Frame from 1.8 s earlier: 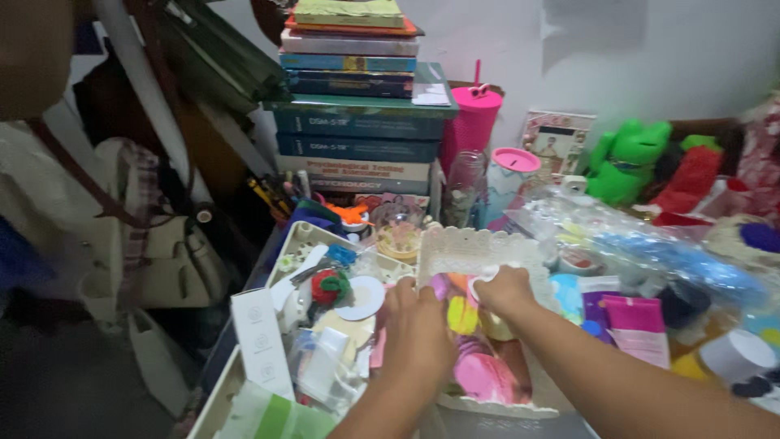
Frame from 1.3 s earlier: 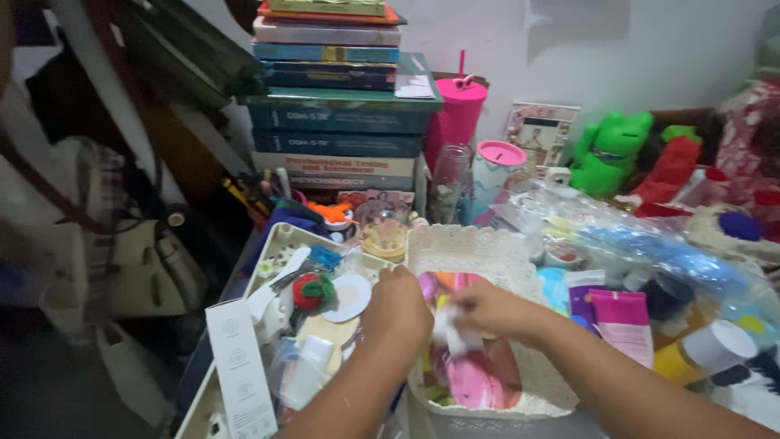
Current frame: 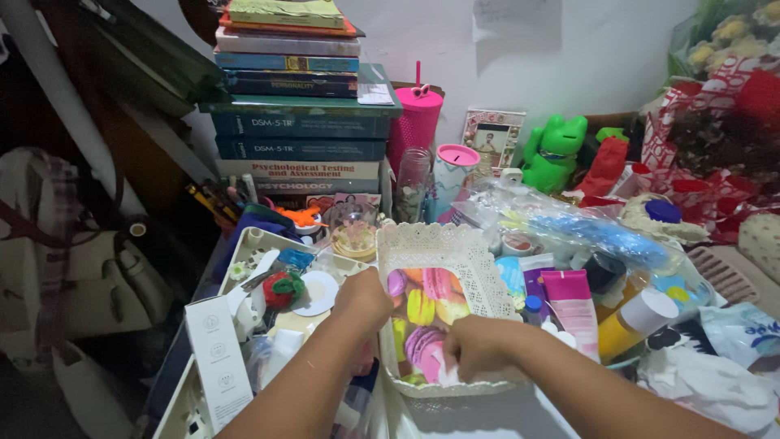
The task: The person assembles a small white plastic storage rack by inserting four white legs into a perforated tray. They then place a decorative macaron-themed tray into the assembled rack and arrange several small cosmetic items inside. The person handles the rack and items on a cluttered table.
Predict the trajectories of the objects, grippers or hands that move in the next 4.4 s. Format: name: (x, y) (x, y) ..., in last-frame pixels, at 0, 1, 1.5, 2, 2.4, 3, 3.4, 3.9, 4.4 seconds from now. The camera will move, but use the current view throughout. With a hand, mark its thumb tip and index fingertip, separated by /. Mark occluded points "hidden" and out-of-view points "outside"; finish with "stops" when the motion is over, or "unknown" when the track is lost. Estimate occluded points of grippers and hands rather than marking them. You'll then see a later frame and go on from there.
white lace-edged tray with macaron print: (444, 307) (443, 306) (447, 282) (485, 253) outside hidden hidden hidden hidden
crumpled white wipe: (446, 366) (418, 326) (474, 288) (689, 354) outside hidden hidden hidden hidden
left hand: (399, 301)/(383, 290) (402, 301)/(385, 286) (392, 257)/(372, 238) (363, 188)/(335, 189) outside unknown
right hand: (466, 370)/(456, 364) (431, 343)/(413, 320) (489, 291)/(480, 278) (724, 360)/(690, 323) outside unknown

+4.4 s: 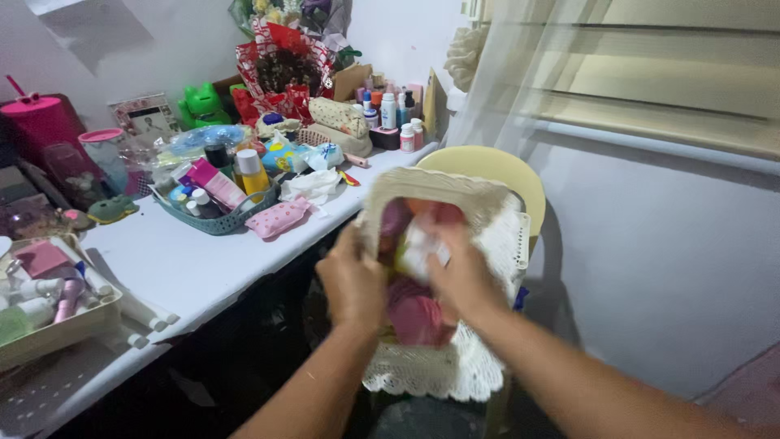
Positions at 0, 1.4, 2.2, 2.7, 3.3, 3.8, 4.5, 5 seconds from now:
white lace-edged tray with macaron print: (439, 280) (494, 242) (560, 279) (584, 292) (536, 292) (565, 326) (578, 345) (556, 354)
crumpled white wipe: (422, 250) (509, 332) (527, 339) (538, 343) (473, 326) (525, 313) (566, 325) (577, 348)
left hand: (364, 251)/(365, 228) (446, 223)/(460, 185) (517, 253)/(528, 214) (560, 319)/(481, 247) (481, 258)/(453, 246) (489, 254)/(496, 274) (509, 287)/(506, 287) (492, 289)/(494, 301)
right hand: (428, 257)/(428, 230) (507, 319)/(494, 307) (502, 358)/(497, 330) (538, 357)/(537, 345) (495, 345)/(488, 336) (524, 323)/(520, 297) (580, 331)/(591, 319) (591, 349)/(590, 326)

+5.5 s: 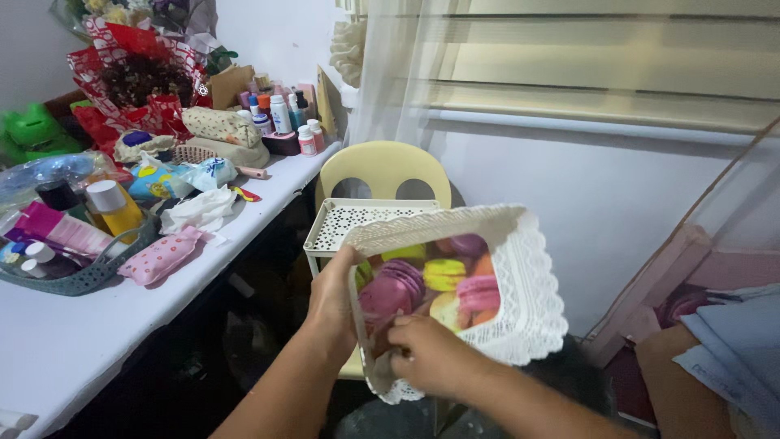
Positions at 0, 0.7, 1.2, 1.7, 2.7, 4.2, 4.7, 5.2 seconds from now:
white lace-edged tray with macaron print: (445, 290) (443, 266) (446, 260) (432, 251) (485, 269) (411, 248) (413, 271) (427, 246)
crumpled white wipe: (455, 330) (393, 345) (408, 314) (453, 234) hidden (463, 261) (441, 323) (464, 279)
left hand: (359, 253)/(375, 256) (361, 241)/(374, 226) (362, 242)/(373, 234) (350, 218)/(362, 220) (375, 206)/(404, 228) (297, 195)/(342, 203) (324, 191)/(357, 214) (350, 169)/(373, 182)
right hand: (396, 364)/(388, 353) (404, 345)/(394, 334) (413, 329)/(411, 320) (457, 235)/(457, 220) (406, 251)/(380, 226) (480, 265)/(472, 260) (455, 324)/(445, 323) (480, 292)/(467, 273)

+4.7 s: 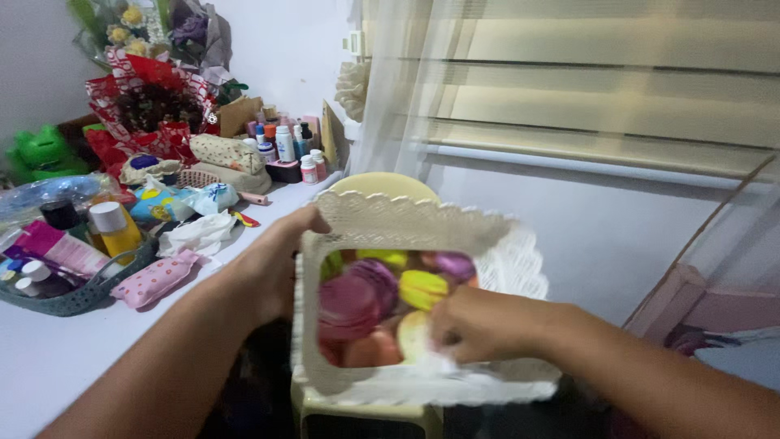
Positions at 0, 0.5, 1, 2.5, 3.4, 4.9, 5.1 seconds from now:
white lace-edged tray with macaron print: (412, 302) (426, 278) (431, 271) (438, 255) (443, 265) (470, 266) (460, 272)
crumpled white wipe: (439, 356) (462, 312) (465, 280) (452, 210) (452, 247) hidden (448, 320)
left hand: (329, 222)/(359, 244) (355, 202)/(376, 213) (396, 202)/(402, 204) (361, 193)/(370, 199) (353, 196)/(357, 227) (389, 179)/(363, 193) (375, 186)/(379, 211)
right hand: (453, 358)/(443, 357) (478, 326)/(465, 306) (480, 280)/(470, 267) (464, 216)/(459, 204) (447, 279)/(454, 237) (419, 349)/(426, 343) (465, 324)/(465, 312)

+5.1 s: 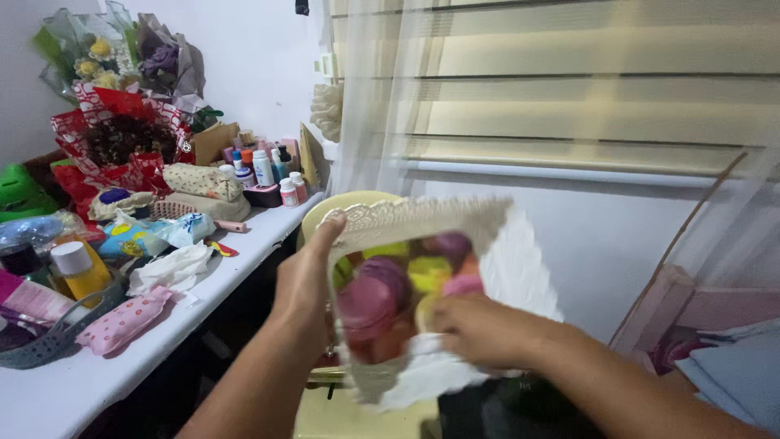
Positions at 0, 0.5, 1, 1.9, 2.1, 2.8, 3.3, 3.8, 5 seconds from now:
white lace-edged tray with macaron print: (433, 295) (457, 331) (435, 326) (345, 289) (334, 287) (356, 266) (361, 264) (342, 251) hidden
crumpled white wipe: (427, 345) (447, 298) (412, 390) (435, 278) (407, 264) (416, 255) (419, 253) (365, 212) (15, 374)
left hand: (338, 215)/(349, 238) (373, 242)/(385, 258) (349, 254)/(365, 274) (257, 303)/(267, 306) (253, 297)/(252, 300) (293, 277)/(295, 283) (301, 279)/(298, 282) (264, 270)/(271, 276) outside
right hand: (444, 348)/(444, 335) (434, 324)/(446, 290) (432, 378)/(420, 374) (423, 285)/(428, 280) (397, 268)/(401, 270) (411, 259)/(413, 260) (412, 258)/(412, 263) (361, 213)/(370, 214) outside

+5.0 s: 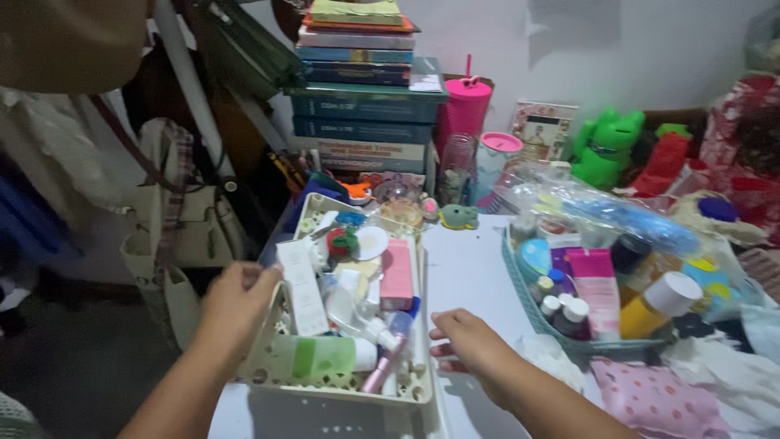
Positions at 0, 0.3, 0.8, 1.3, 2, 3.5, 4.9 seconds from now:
cream perforated tray filled with cosmetics: (350, 305) (346, 314) (402, 282) (433, 299) (454, 298) (446, 303) (464, 323)
empty cream perforated tray: hidden hidden hidden hidden hidden (286, 241) (257, 299)
left hand: (278, 267)/(263, 273) (276, 281)/(283, 287) (336, 270)/(338, 256) (365, 300)/(360, 276) (358, 320)/(354, 308) (209, 281)/(215, 275) (161, 360)/(168, 351)
right hand: (436, 314)/(430, 324) (414, 313)/(396, 322) (475, 283)/(460, 277) (509, 299)/(492, 288) (531, 304)/(514, 288) (509, 320)/(496, 318) outside/(398, 436)

